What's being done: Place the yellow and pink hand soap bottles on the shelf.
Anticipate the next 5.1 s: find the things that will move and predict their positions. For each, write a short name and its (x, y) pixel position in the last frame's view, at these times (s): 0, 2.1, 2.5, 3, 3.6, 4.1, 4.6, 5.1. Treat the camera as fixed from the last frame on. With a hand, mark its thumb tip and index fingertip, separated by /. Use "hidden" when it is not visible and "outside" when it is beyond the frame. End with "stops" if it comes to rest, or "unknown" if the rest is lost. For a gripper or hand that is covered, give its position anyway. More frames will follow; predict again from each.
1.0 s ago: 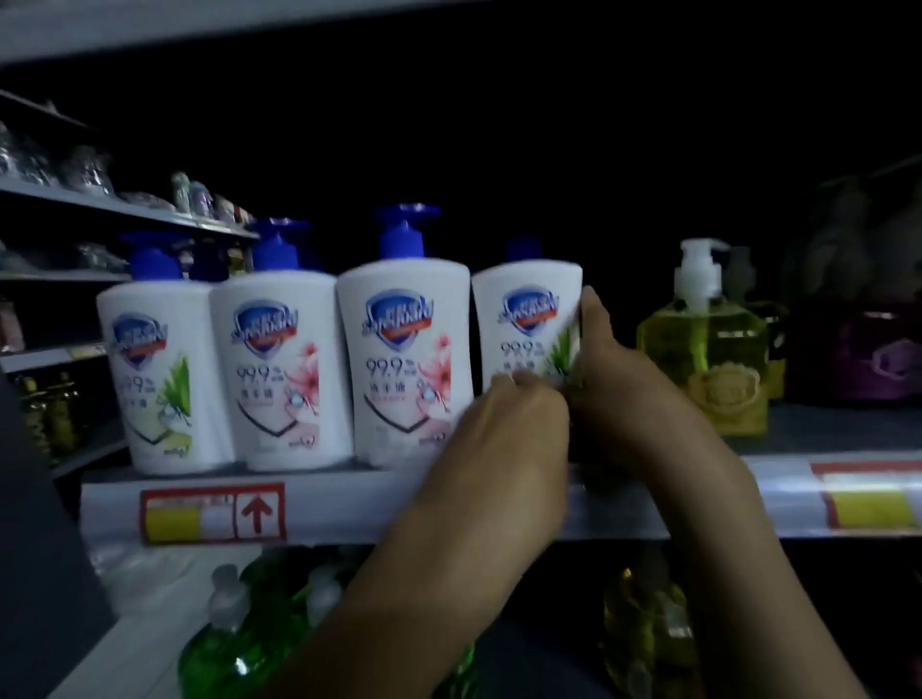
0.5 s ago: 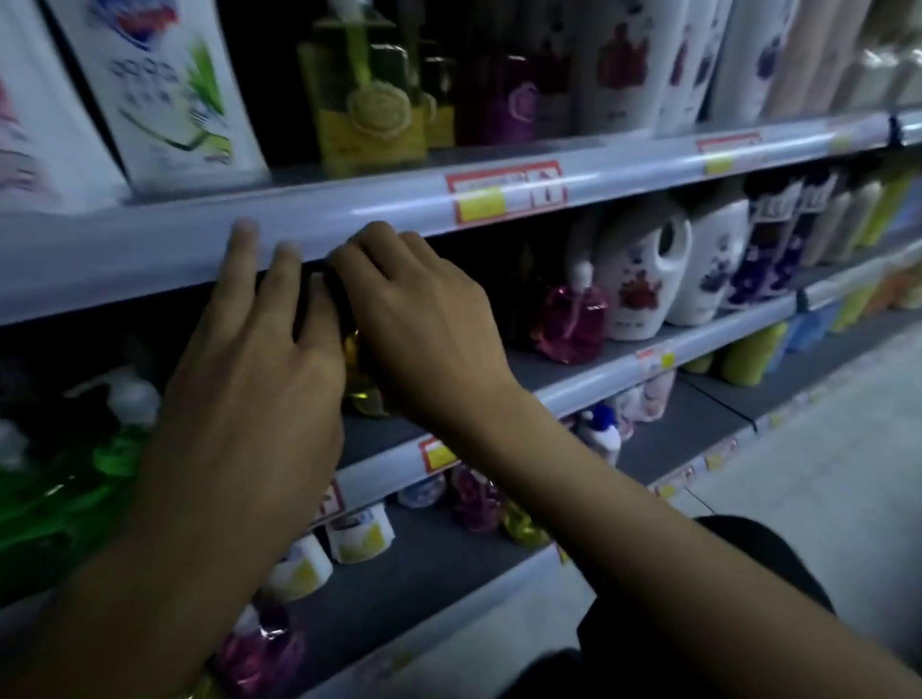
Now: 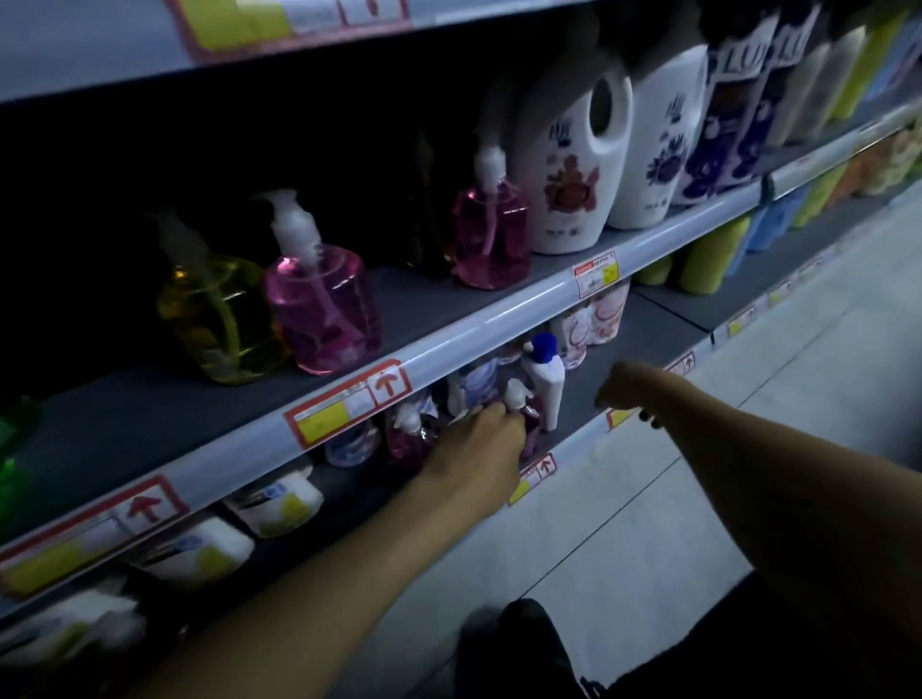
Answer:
white Safeguard bottle with pink label: (545, 383) hidden hidden outside hidden hidden hidden hidden

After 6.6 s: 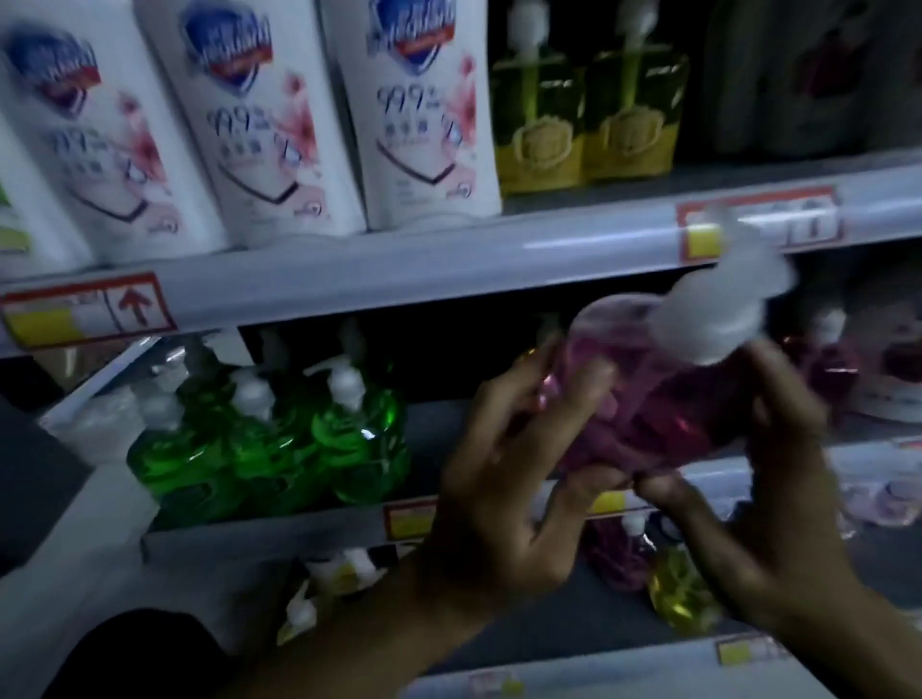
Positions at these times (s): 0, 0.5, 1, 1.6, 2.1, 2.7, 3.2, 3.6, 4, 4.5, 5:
pink hand soap bottle: (630, 398) (630, 398) (630, 398) (630, 398) (630, 408) (535, 399) (458, 425) (449, 427) stops
yellow hand soap bottle: (548, 383) (548, 383) (548, 383) (548, 383) (548, 383) (548, 383) (548, 383) (548, 383) (544, 373) (569, 405) (619, 405)

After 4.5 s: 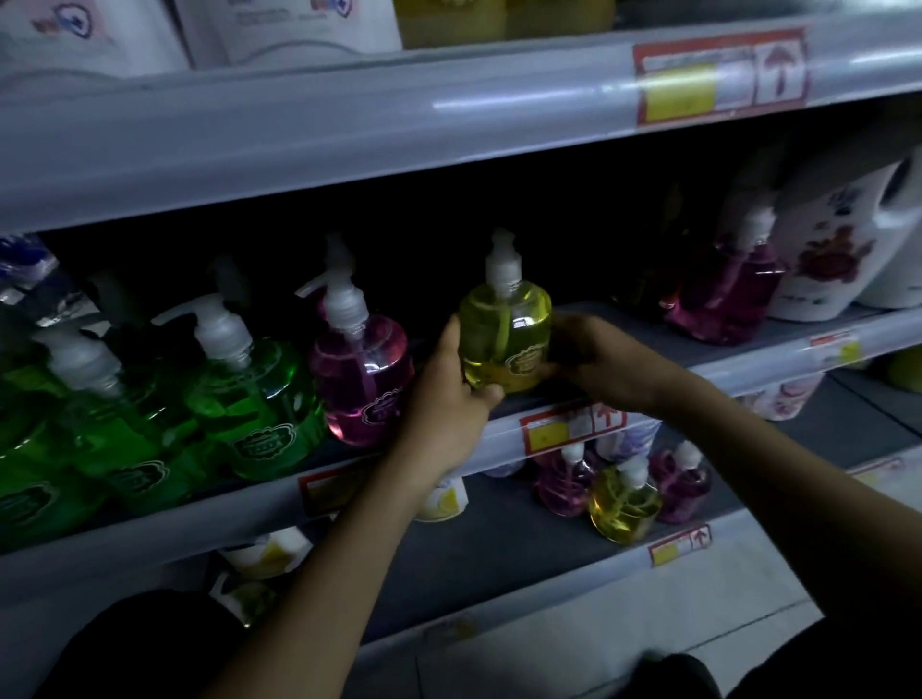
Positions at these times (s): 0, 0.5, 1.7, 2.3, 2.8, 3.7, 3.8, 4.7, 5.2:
yellow hand soap bottle: (506, 336) (562, 324) outside (630, 8) outside outside outside hidden hidden
pink hand soap bottle: (726, 290) (726, 290) (726, 290) (726, 290) (726, 290) (629, 317) (615, 323) (495, 343) (489, 333)
left hand: (498, 389)/(472, 306) (548, 386)/(498, 262) outside outside outside (616, 347)/(607, 268) (597, 352)/(580, 270) (485, 390)/(437, 305) (460, 406)/(447, 332)
right hand: (536, 372)/(517, 345) (609, 374)/(622, 291) outside outside outside (691, 345)/(674, 298) (666, 362)/(647, 302) (544, 394)/(513, 317) (496, 371)/(494, 286)

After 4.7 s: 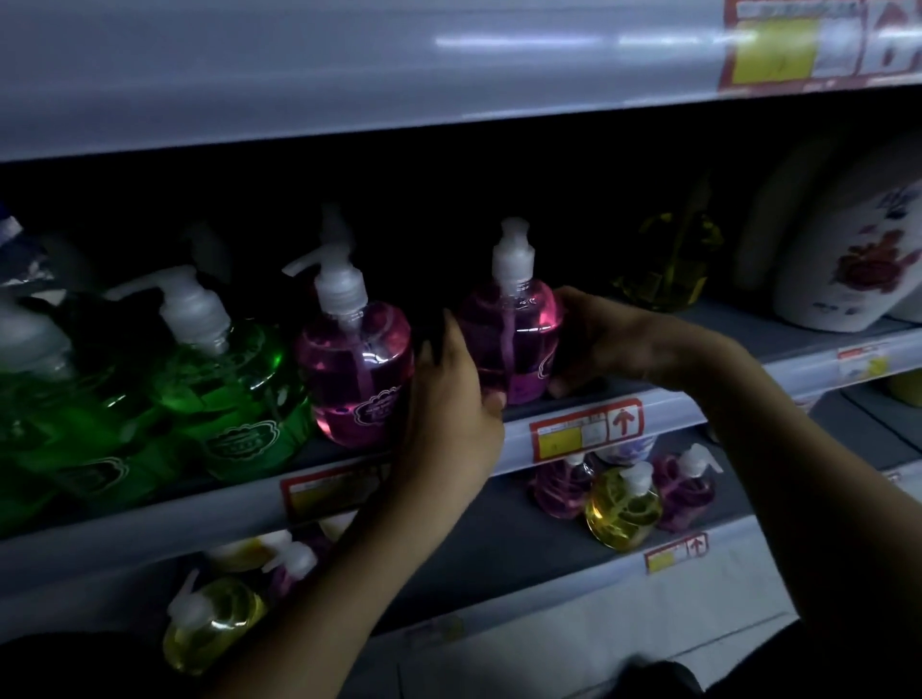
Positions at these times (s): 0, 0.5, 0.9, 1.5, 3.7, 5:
pink hand soap bottle: (510, 340) (506, 329) (462, 303) (446, 305) stops
yellow hand soap bottle: (668, 259) (668, 259) (668, 259) (661, 253) outside outside
left hand: (492, 390)/(445, 293) (465, 408)/(455, 324) (475, 421)/(452, 343) (569, 361)/(574, 316) unknown
right hand: (557, 397)/(525, 311) (506, 371)/(508, 275) (450, 335)/(473, 281) (670, 264)/(656, 272) outside outside

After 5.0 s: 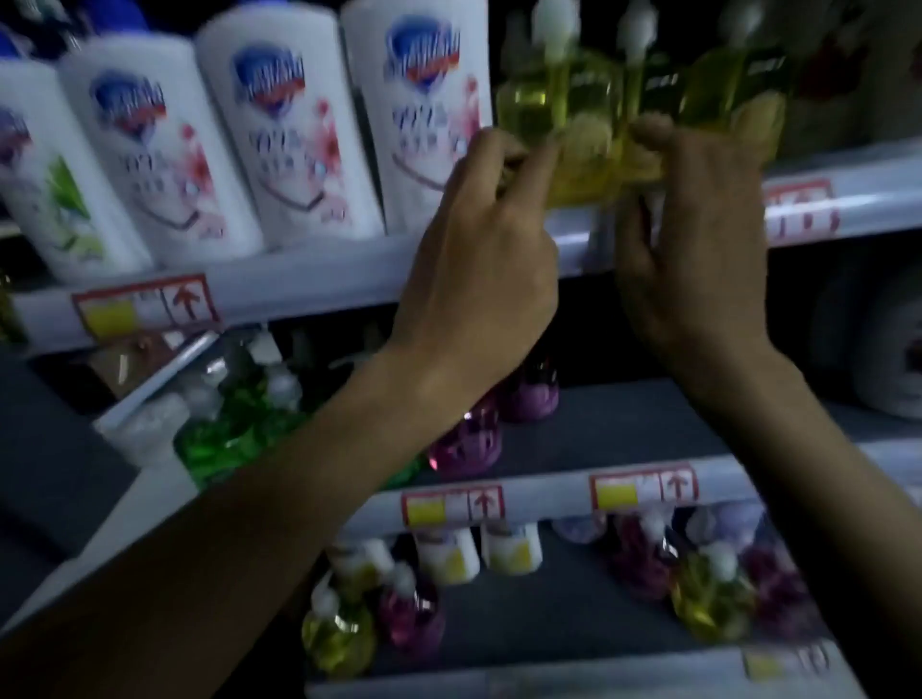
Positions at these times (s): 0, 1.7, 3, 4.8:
pink hand soap bottle: (411, 617) (498, 640) (554, 417) (536, 414)
left hand: (518, 218)/(546, 150) (490, 603)/(487, 589) (521, 443)/(527, 384) unknown
right hand: (628, 198)/(639, 139) (495, 684)/(483, 592) (559, 448)/(546, 368) unknown

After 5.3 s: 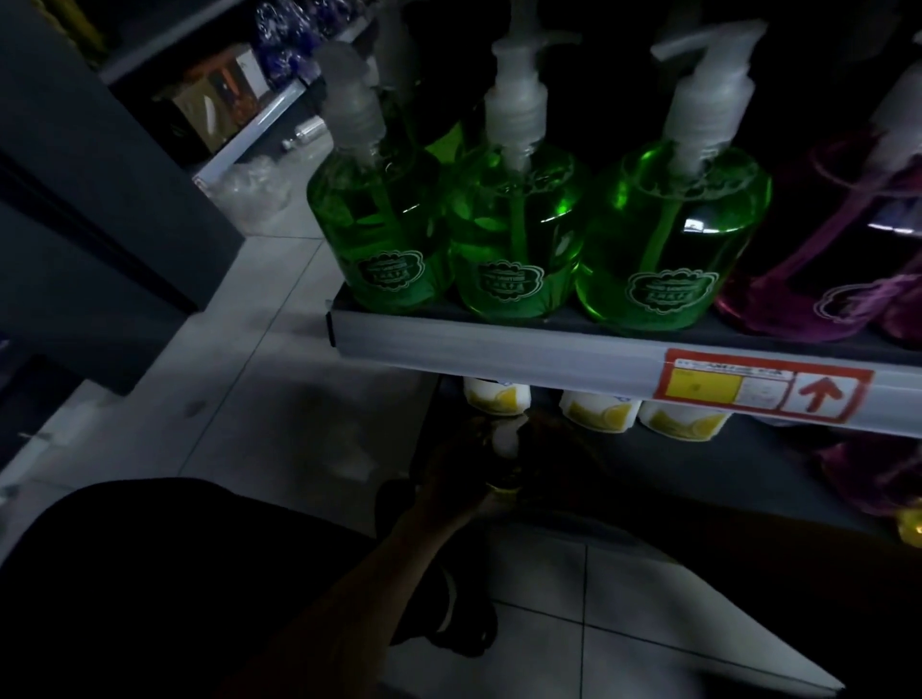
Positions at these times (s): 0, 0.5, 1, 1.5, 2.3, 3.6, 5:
yellow hand soap bottle: hidden (652, 530) outside hidden hidden hidden hidden
pink hand soap bottle: (869, 473) (869, 473) (869, 473) (869, 473) (869, 473) (869, 473) (799, 493)

